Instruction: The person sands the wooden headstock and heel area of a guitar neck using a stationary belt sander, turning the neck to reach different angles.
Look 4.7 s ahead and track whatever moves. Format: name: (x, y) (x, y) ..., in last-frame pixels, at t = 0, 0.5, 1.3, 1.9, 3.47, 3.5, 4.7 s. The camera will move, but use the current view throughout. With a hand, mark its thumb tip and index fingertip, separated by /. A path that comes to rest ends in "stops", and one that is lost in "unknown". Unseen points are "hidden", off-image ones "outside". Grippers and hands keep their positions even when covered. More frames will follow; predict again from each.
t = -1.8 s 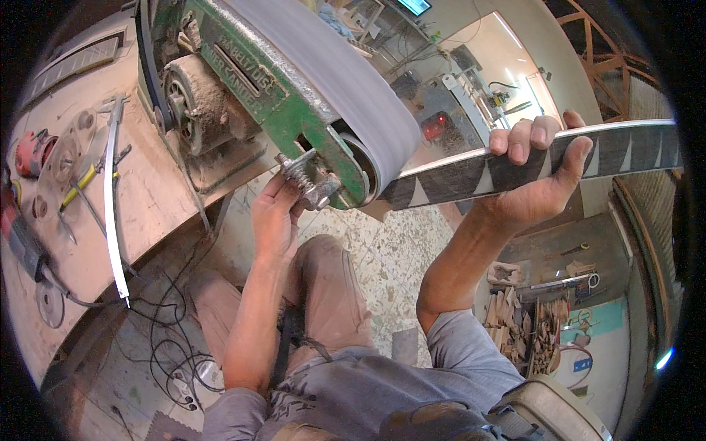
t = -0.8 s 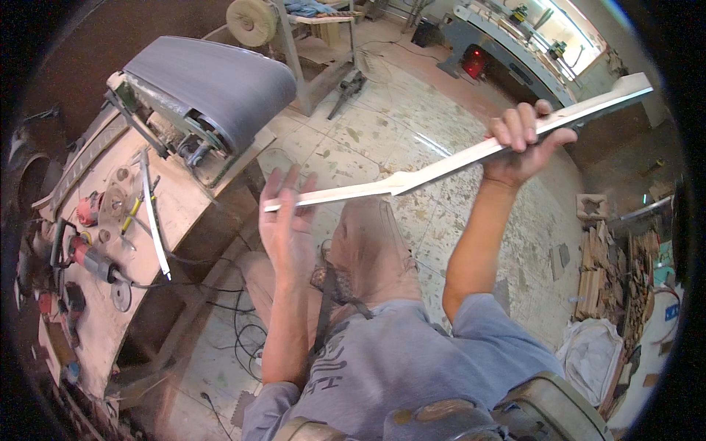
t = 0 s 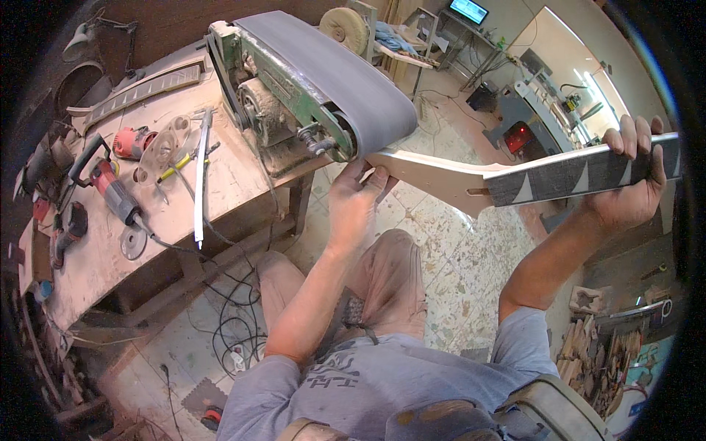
wooden guitar neck with dark fretboard: (579, 174) (545, 127) (526, 103) (494, 95) (629, 139) (629, 139) (617, 117)
left hand: (385, 168)/(383, 154) (366, 169)/(366, 153) (364, 166)/(366, 154) (355, 165)/(358, 159) (418, 169)/(426, 157) (417, 168)/(425, 156) (408, 165)/(415, 154)
right hand: (654, 157)/(650, 124) (624, 84)/(607, 50) (593, 41)/(575, 20) (551, 24)/(538, 8) unknown

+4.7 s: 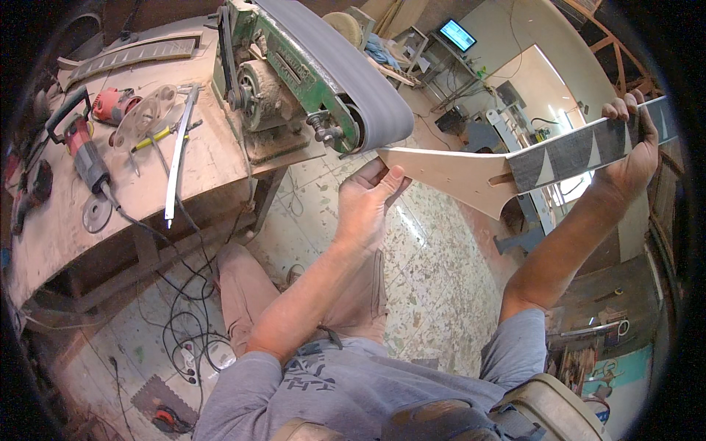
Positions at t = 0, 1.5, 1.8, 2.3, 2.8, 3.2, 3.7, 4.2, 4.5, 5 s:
wooden guitar neck with dark fretboard: (591, 147) (600, 144) (595, 139) (600, 141) (576, 135) (579, 193) (588, 188) (566, 153) (545, 140) (502, 132)
right hand: (641, 113)/(634, 94) (647, 109)/(640, 90) (641, 106)/(635, 87) (644, 105)/(637, 87) (629, 97)/(619, 82) (642, 168)/(637, 152) (647, 163)/(642, 148) (631, 124)/(622, 106) (612, 103)/(600, 86) (577, 84)/(563, 69)

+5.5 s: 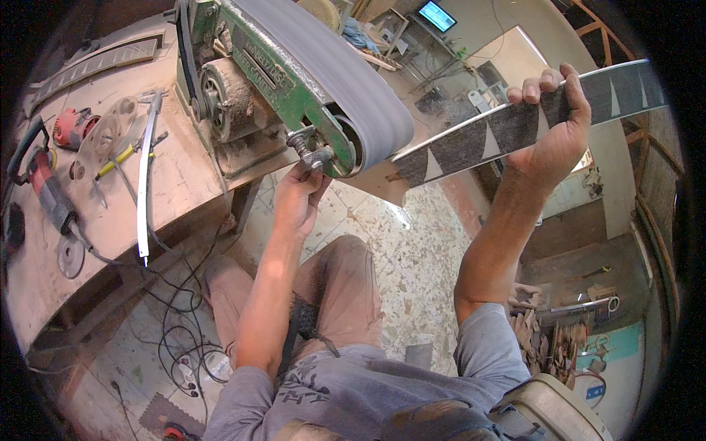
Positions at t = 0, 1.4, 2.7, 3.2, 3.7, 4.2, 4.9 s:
wooden guitar neck with dark fretboard: (489, 135) (555, 163) (496, 135) (450, 142) (506, 236) (555, 250) (563, 191)
left hand: (321, 180)/(319, 156) (347, 175)/(350, 159) (323, 175)/(323, 157) (305, 173)/(306, 161) (320, 197)/(312, 176) (371, 198)/(365, 182) (350, 169)/(356, 159)
right hand: (575, 84)/(561, 67) (634, 133)/(624, 110) (582, 84)/(567, 69) (547, 98)/(531, 86) (593, 261)/(582, 246) (624, 256)/(624, 237) (636, 174)/(632, 153)

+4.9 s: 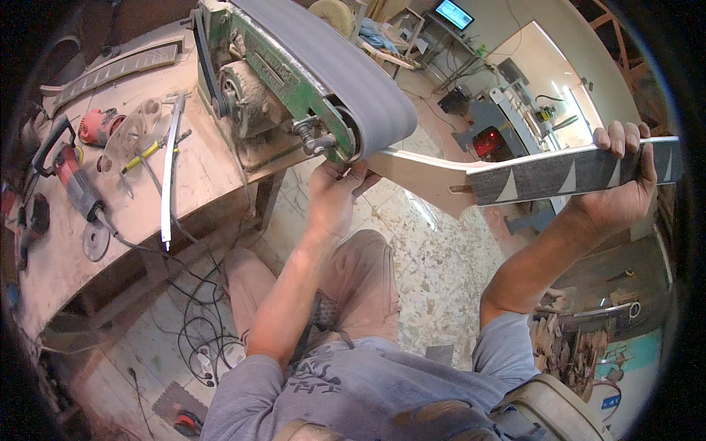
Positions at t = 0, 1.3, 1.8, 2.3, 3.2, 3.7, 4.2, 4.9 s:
wooden guitar neck with dark fretboard: (568, 173) (464, 134) (499, 216) (546, 232) (595, 179) (571, 146) (572, 142) (471, 123)
left hand: (361, 161)/(368, 151) (324, 168)/(326, 154) (315, 189)/(310, 173) (367, 187)/(365, 175) (385, 163)/(388, 157) (370, 165)/(371, 148) (367, 166)/(371, 152) (326, 160)/(330, 151)
right hand: (645, 153)/(639, 131) (551, 87)/(537, 69) (589, 223)/(576, 213) (626, 239)/(621, 220) (662, 161)/(654, 137) (646, 121)/(634, 98) (643, 109)/(632, 89) (562, 72)/(543, 60)

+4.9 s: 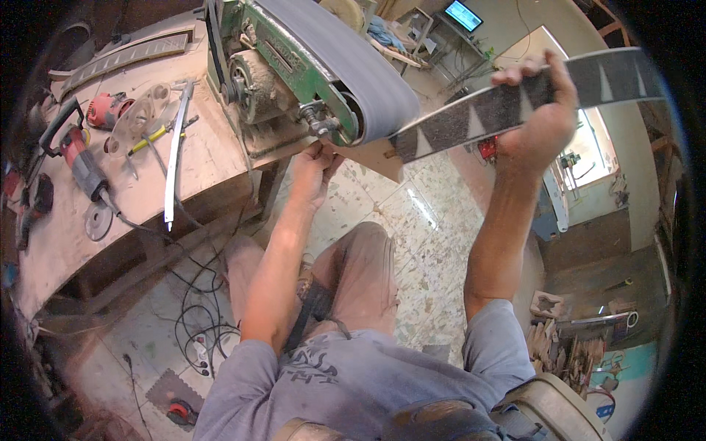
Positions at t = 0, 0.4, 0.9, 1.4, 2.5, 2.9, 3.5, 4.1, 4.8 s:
wooden guitar neck with dark fretboard: (474, 117) (499, 227) (507, 249) (557, 250) (515, 134) (494, 128) (468, 137) (532, 225) (587, 229)
left hand: (332, 150)/(337, 141) (315, 191)/(324, 174) (368, 210)/(340, 180) (394, 193)/(378, 169) (342, 151)/(347, 137) (335, 152)/(340, 136) (325, 151)/(328, 139) (368, 179)/(356, 155) (402, 175)/(394, 167)
right hand: (563, 69)/(544, 58) (581, 248)/(565, 233) (572, 276)/(559, 261) (619, 256)/(622, 237) (600, 106)/(589, 77) (578, 94)/(570, 66) (550, 103)/(545, 85) (607, 236)/(607, 225) (655, 220)/(652, 208)

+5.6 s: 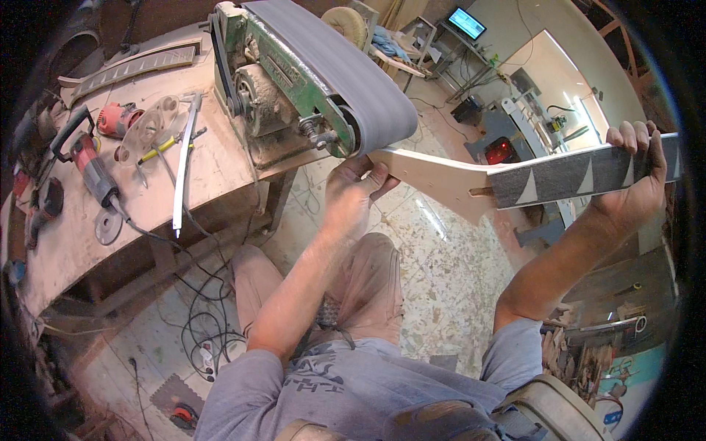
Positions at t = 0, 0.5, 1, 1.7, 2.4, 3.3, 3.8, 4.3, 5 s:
wooden guitar neck with dark fretboard: (585, 172) (580, 157) (571, 144) (458, 156) (457, 247) (465, 241) (464, 236) (483, 243) (519, 280)
left hand: (384, 160)/(386, 156) (377, 161)/(381, 155) (375, 161)/(378, 150) (314, 158)/(322, 152) (339, 233)/(298, 205) (306, 214)/(315, 205) (330, 228)/(333, 219) (343, 225)/(343, 209) (370, 202)/(363, 182)
right hand: (653, 140)/(648, 129) (650, 125)/(640, 110) (638, 105)/(628, 93) (553, 130)/(532, 126) (524, 258)/(510, 248) (530, 234)/(513, 225) (486, 211)/(477, 212) (539, 229)/(530, 223) (607, 321)/(609, 299)

